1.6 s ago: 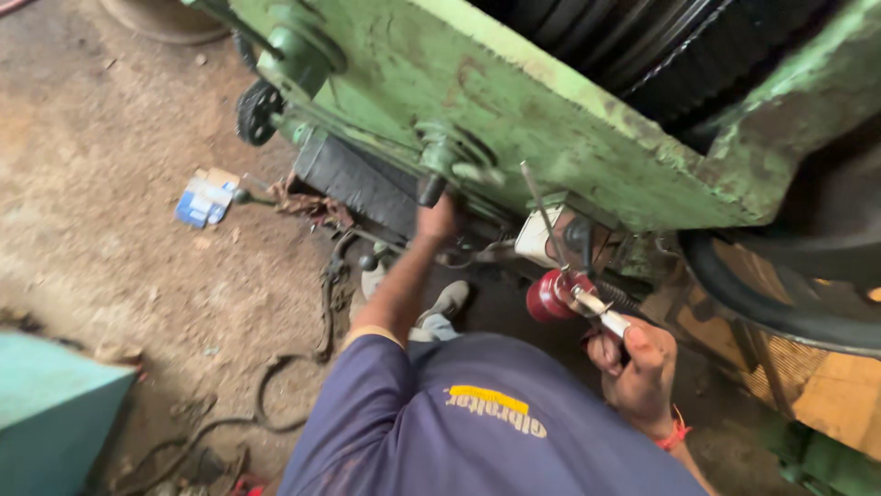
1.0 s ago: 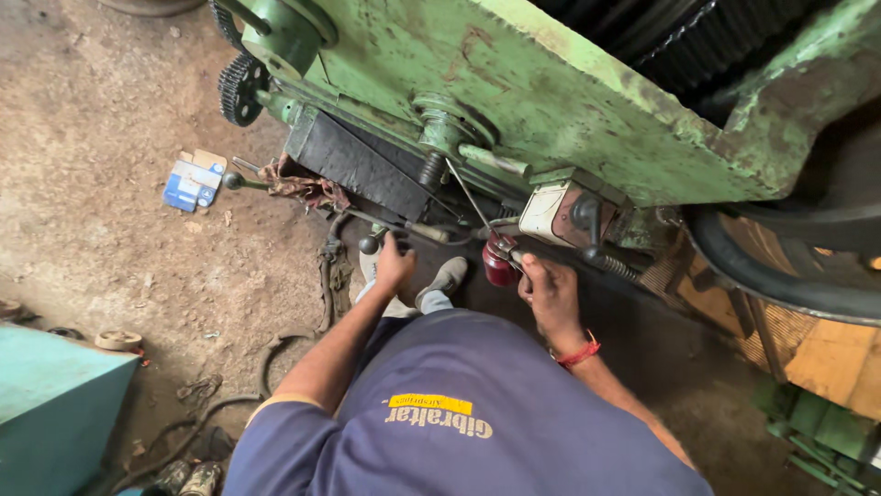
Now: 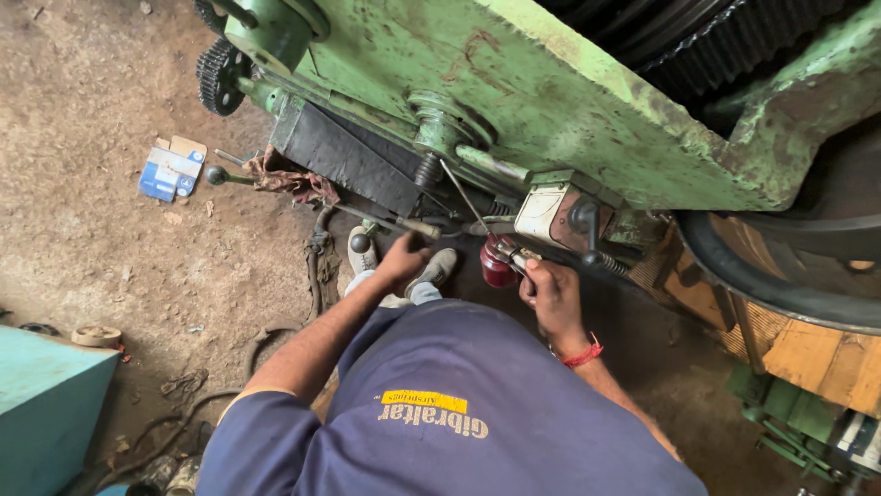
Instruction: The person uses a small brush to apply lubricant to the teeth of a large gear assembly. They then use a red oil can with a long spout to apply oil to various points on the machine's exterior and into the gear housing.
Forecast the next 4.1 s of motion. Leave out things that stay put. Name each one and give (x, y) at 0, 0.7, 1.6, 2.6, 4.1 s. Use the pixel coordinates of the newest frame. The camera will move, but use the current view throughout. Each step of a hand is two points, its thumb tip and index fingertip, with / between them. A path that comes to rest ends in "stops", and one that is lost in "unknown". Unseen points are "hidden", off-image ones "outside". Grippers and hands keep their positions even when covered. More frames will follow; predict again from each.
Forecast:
red oil can with long spout: (501, 258) (598, 293) (490, 250) (470, 259) (524, 5)
left hand: (438, 244)/(432, 232) (410, 152)/(411, 142) (362, 251)/(357, 228) (371, 240)/(375, 225) outside
right hand: (535, 262)/(535, 294) (691, 364)/(653, 361) (520, 259)/(515, 297) (512, 275)/(492, 306) (611, 25)/(592, 77)

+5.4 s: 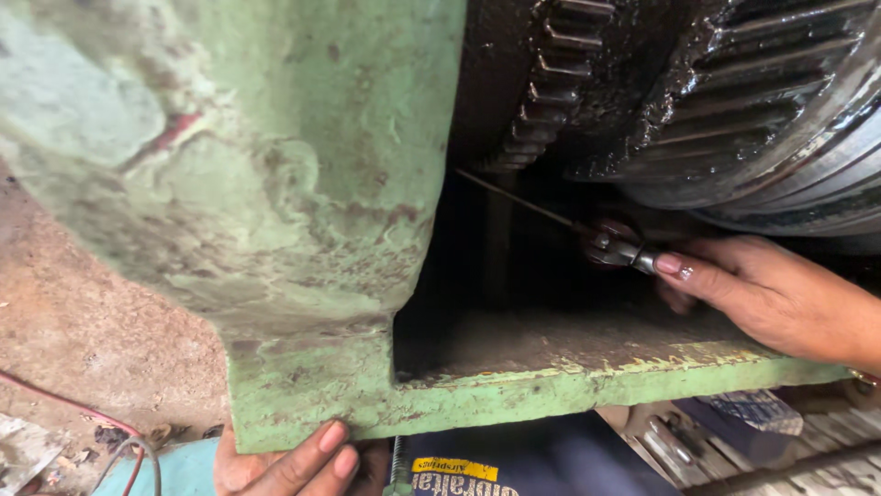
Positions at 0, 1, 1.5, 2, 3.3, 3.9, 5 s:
red oil can with long spout: (608, 244) (626, 245) (627, 245) (635, 246) (631, 242) (623, 242) (581, 239)
left hand: (357, 463)/(344, 455) (337, 440)/(323, 453) (344, 432)/(331, 452) (340, 437)/(327, 460) (331, 450)/(328, 434) outside/(320, 489) outside/(348, 482)
right hand: (670, 262)/(677, 292) (692, 273)/(703, 305) (681, 275)/(692, 307) (688, 275)/(702, 307) (681, 279)/(694, 303) (672, 271)/(683, 306) (635, 275)/(643, 305)

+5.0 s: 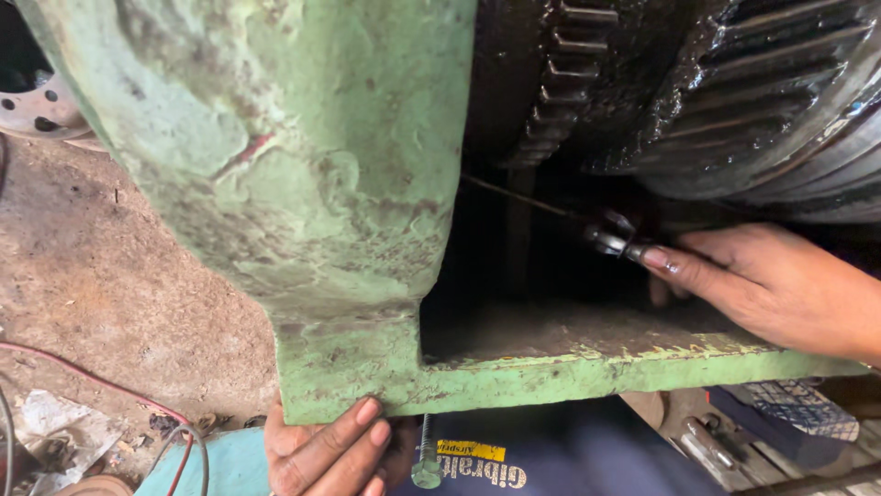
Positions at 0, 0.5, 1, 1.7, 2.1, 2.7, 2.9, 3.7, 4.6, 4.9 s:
red oil can with long spout: (606, 233) (600, 229) (587, 228) (609, 231) (629, 235) (643, 234) (645, 235) (663, 226) (651, 223) (654, 222)
left hand: (377, 479)/(382, 461) (370, 477)/(379, 471) (371, 480)/(380, 466) (366, 465)/(376, 462) (361, 484)/(371, 454) (348, 473)/(358, 450) (361, 462)/(359, 449) (420, 391)/(398, 442) (353, 431)/(357, 441) (353, 427)/(357, 445)
right hand: (662, 267)/(671, 298) (631, 255)/(660, 289) (618, 254)/(647, 290) (649, 261)/(669, 295) (677, 266)/(685, 297) (685, 266)/(707, 300) (695, 269)/(709, 302) (713, 257)/(728, 287) (706, 252)/(712, 281) (710, 252)/(716, 282)

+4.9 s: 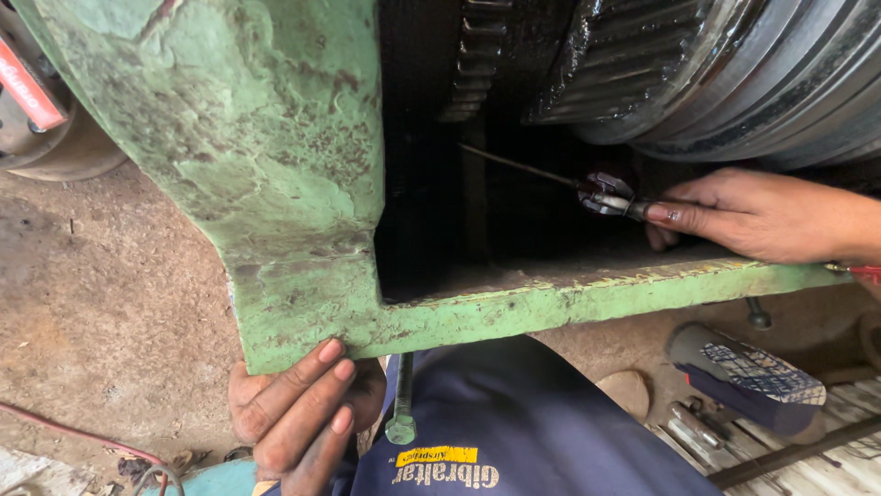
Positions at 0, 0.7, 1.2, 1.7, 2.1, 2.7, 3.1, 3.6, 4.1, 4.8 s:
red oil can with long spout: (606, 193) (634, 152) (707, 310) (482, 361) (399, 286) (288, 352) (315, 288) (312, 262) stops
left hand: (324, 396)/(331, 415) (357, 327)/(350, 341) (352, 417)/(368, 396) (431, 341)/(451, 319) (355, 286)/(374, 275) (273, 292)/(309, 287) (312, 226)/(341, 238) (318, 190)/(336, 212) stops
right hand: (658, 213)/(668, 244) (717, 169)/(722, 190) (833, 375)/(777, 350) (524, 372)/(517, 377) (415, 266)/(407, 277) (311, 390)/(286, 403) (339, 285)/(335, 319) (328, 261)/(323, 294) stops

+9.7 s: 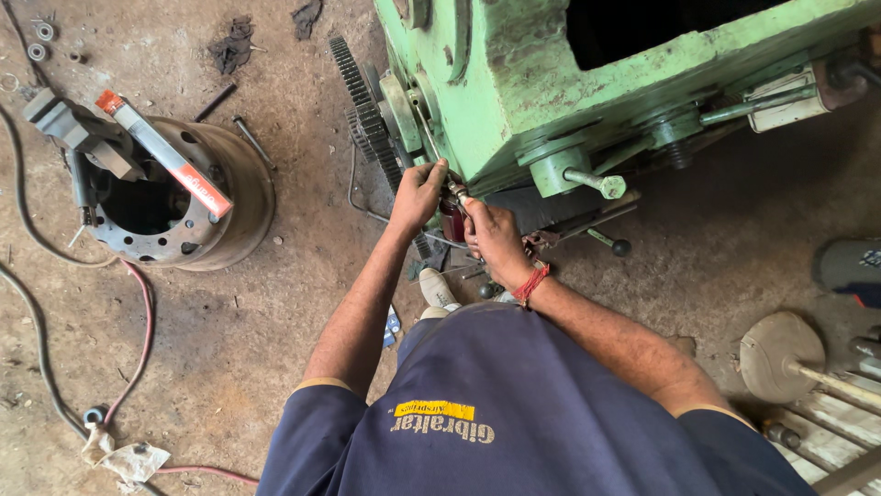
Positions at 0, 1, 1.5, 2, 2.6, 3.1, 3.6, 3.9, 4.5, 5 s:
red oil can with long spout: (453, 211) (452, 210) (452, 210) (453, 210) (458, 239) (440, 297) (432, 293) (432, 296) stops
left hand: (443, 160)/(454, 182) (443, 161)/(455, 181) (443, 160)/(455, 180) (445, 157)/(458, 179) (443, 207)/(457, 221) (446, 250)/(442, 258) stops
right hand: (470, 201)/(472, 229) (469, 202)/(471, 231) (468, 198)/(471, 230) (468, 203)/(470, 232) (480, 250)/(482, 282) (446, 272)/(429, 287) (436, 259)/(419, 279) (436, 266)/(422, 283) (433, 275)/(422, 287) (432, 274)/(423, 285)

